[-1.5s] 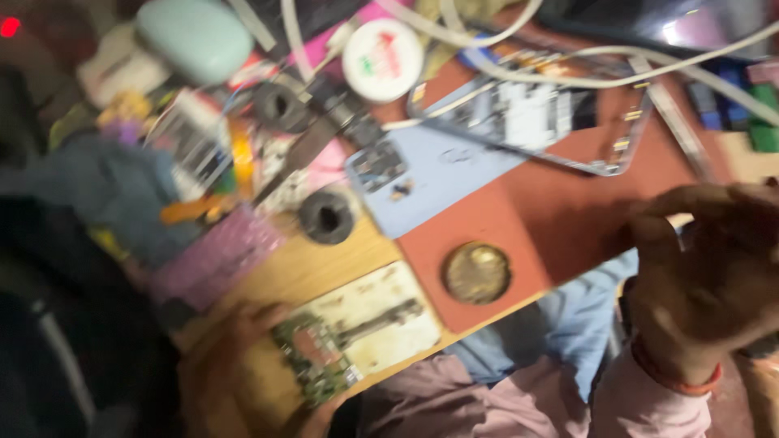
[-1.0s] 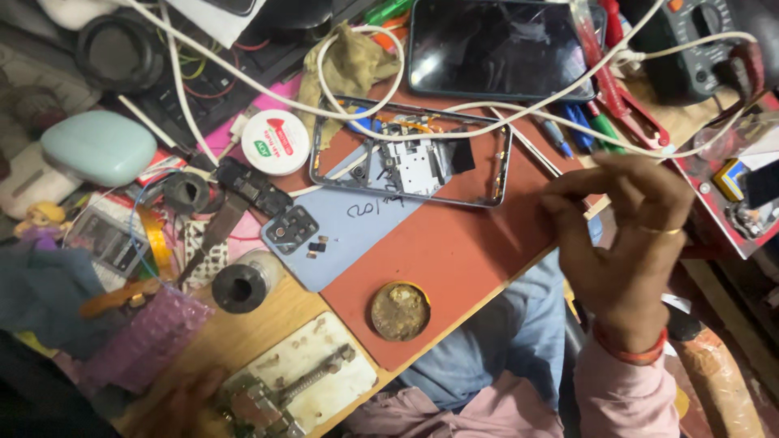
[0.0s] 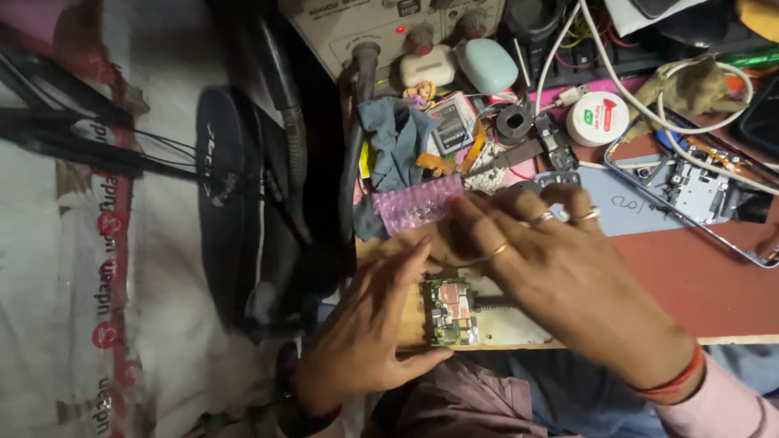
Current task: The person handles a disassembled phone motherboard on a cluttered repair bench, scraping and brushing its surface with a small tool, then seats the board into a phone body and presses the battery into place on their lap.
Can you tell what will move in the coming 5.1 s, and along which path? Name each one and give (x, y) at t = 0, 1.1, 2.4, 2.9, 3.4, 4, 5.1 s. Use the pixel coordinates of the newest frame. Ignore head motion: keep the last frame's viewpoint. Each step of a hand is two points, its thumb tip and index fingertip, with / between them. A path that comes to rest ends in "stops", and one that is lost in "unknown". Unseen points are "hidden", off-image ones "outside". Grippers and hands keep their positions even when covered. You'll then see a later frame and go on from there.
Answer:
round metal flux tin: (458, 241) (475, 240) stops
white spring-loaded PCB holder: (487, 309) (476, 315) (628, 314) stops
green phone motherboard: (450, 311) (440, 319) (586, 317) stops
left hand: (449, 354)/(424, 236) (449, 351)/(437, 249) (599, 350)/(570, 264) (613, 349)/(591, 263) (614, 347)/(596, 259) (607, 352)/(590, 263) (616, 347)/(595, 259)
right hand: (499, 274)/(476, 210) (559, 343)/(548, 305) (698, 351)/outside (695, 352)/outside (691, 350)/outside (683, 355)/(776, 348) (684, 358)/outside

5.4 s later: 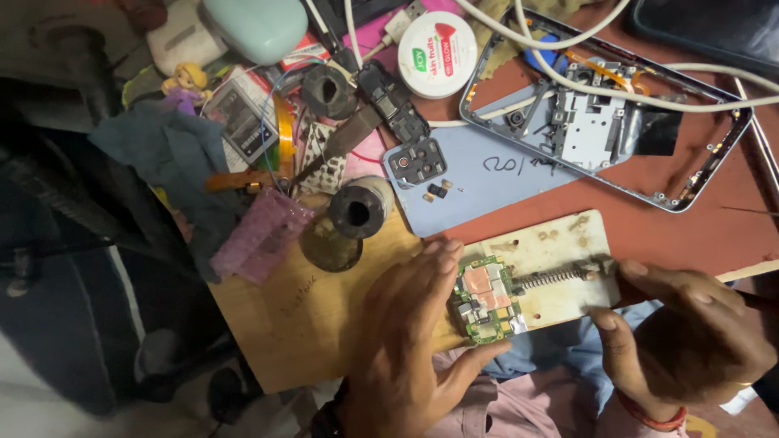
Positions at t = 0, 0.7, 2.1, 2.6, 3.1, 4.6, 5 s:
white spring-loaded PCB holder: (533, 275) (534, 280) (533, 273) (533, 277) (531, 285) (523, 289) (523, 287)
green phone motherboard: (487, 299) (484, 298) (481, 296) (476, 296) (468, 305) (465, 314) (466, 314)
left hand: (505, 343)/(444, 262) (509, 358)/(425, 265) (490, 341)/(405, 247) (498, 336)/(427, 224) (492, 341)/(437, 244) (492, 333)/(432, 282) (491, 334)/(432, 283)
right hand: (596, 306)/(704, 295) (589, 320)/(703, 299) (597, 316)/(721, 334) (598, 321)/(703, 342) (602, 323)/(709, 340) (591, 316)/(672, 334) (589, 315)/(675, 333)

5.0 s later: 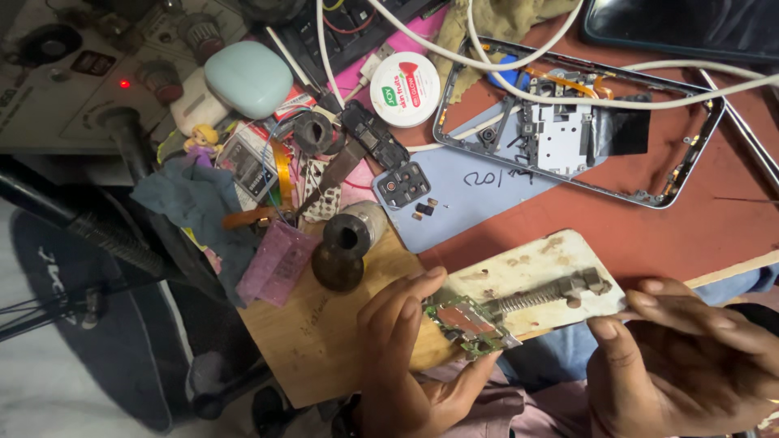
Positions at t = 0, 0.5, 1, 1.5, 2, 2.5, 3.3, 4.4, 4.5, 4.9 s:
white spring-loaded PCB holder: (523, 293) (523, 292) (507, 294) (496, 315) stops
green phone motherboard: (469, 324) (471, 329) (469, 335) (466, 350) (469, 351) (471, 352) (472, 352) (475, 358) stops
left hand: (494, 342)/(412, 296) (495, 350)/(414, 291) (496, 368)/(424, 291) (497, 383)/(418, 295) (501, 390)/(421, 301) (503, 383)/(390, 325) (506, 391)/(383, 353) (506, 388)/(360, 371) (508, 388)/(365, 371) (496, 374)/(372, 359)
right hand: (605, 318)/(696, 332) (604, 315)/(698, 327) (588, 306)/(643, 308) (565, 322)/(590, 308) (567, 329)/(570, 315) (565, 327)/(572, 314) (560, 317)/(571, 317) stops

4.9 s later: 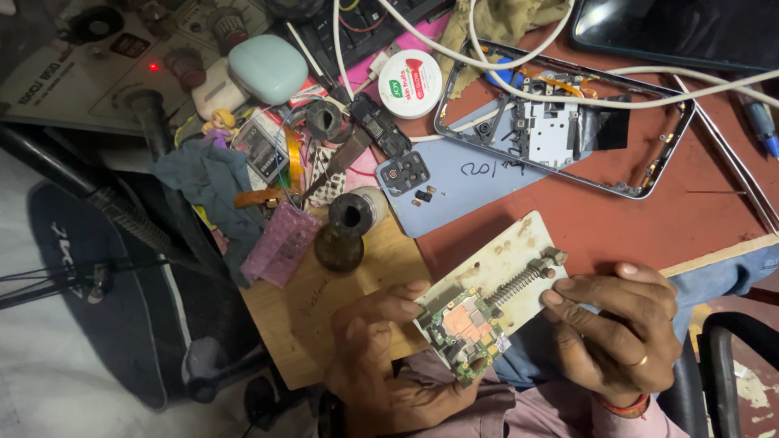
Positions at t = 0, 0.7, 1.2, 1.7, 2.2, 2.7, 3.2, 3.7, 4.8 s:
white spring-loaded PCB holder: (489, 294) (486, 274) (489, 267) (490, 267) (489, 269) (489, 268) stops
green phone motherboard: (465, 333) (443, 299) (444, 291) (445, 292) (444, 293) (445, 292) (450, 289) (451, 289) (444, 284)
left hand: (485, 349)/(370, 313) (456, 339)/(401, 261) (456, 337)/(379, 246) (454, 336)/(376, 245) (452, 335)/(374, 246) (455, 332)/(381, 245) (456, 330)/(380, 238) (455, 328)/(378, 240) (458, 318)/(369, 243)
right hand: (550, 299)/(561, 303) (549, 304)/(560, 306) (543, 306)/(559, 312) (542, 311)/(555, 316) (542, 315)/(556, 316) (548, 305)/(562, 317) (558, 302)/(571, 311) (556, 301)/(571, 313) (565, 310)/(570, 301)

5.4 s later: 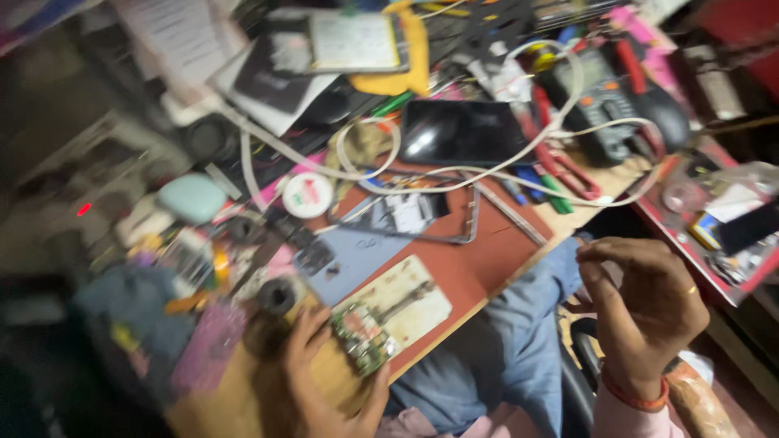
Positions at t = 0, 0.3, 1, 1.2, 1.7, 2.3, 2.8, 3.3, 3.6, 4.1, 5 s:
white spring-loaded PCB holder: (392, 314) (387, 313) (379, 312) (378, 312) (371, 314) (370, 315) (365, 316) (370, 316) (370, 315) (380, 313) (382, 313)
green phone motherboard: (363, 337) (360, 337) (357, 334) (357, 334) (353, 334) (353, 335) (348, 336) (344, 340) (347, 344) (362, 354) (477, 390)
left hand: (385, 363)/(300, 314) (382, 365)/(310, 312) (378, 363)/(308, 306) (374, 363)/(301, 309) (370, 365)/(293, 307) (369, 366)/(290, 310) (368, 367)/(292, 309) (369, 370)/(295, 309) (370, 371)/(290, 309) (390, 380)/(304, 328) (477, 417)/(465, 365)
right hand: (589, 272)/(611, 252) (462, 325)/(461, 308) (420, 303)/(411, 284) (421, 298)/(419, 282) (418, 299)/(410, 273) (427, 295)/(417, 277) (425, 308)/(393, 293) (398, 336)/(377, 308) (401, 325)/(378, 304) (429, 321)/(418, 297) (533, 394)/(513, 342)

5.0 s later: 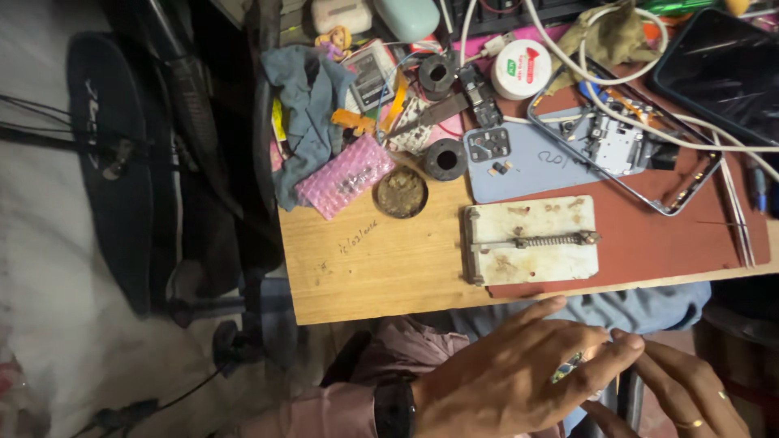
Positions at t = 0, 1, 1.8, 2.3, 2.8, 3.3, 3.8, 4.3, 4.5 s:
white spring-loaded PCB holder: (531, 241) (559, 248) (355, 269) (331, 258) stops
green phone motherboard: (568, 365) (641, 379) (610, 347) (618, 301) (594, 248) (572, 244) stops
left hand: (583, 391)/(618, 339) (563, 284)/(596, 217) (358, 287)/(378, 265) (448, 305)/(454, 276) (536, 264)/(533, 239) (524, 241)/(532, 215) stops
right hand: (605, 400)/(619, 344) (616, 404)/(687, 354) (598, 381)/(661, 316) (583, 333)/(689, 280) (580, 294)/(676, 238) (597, 259)/(633, 245) (597, 255)/(625, 247) stops

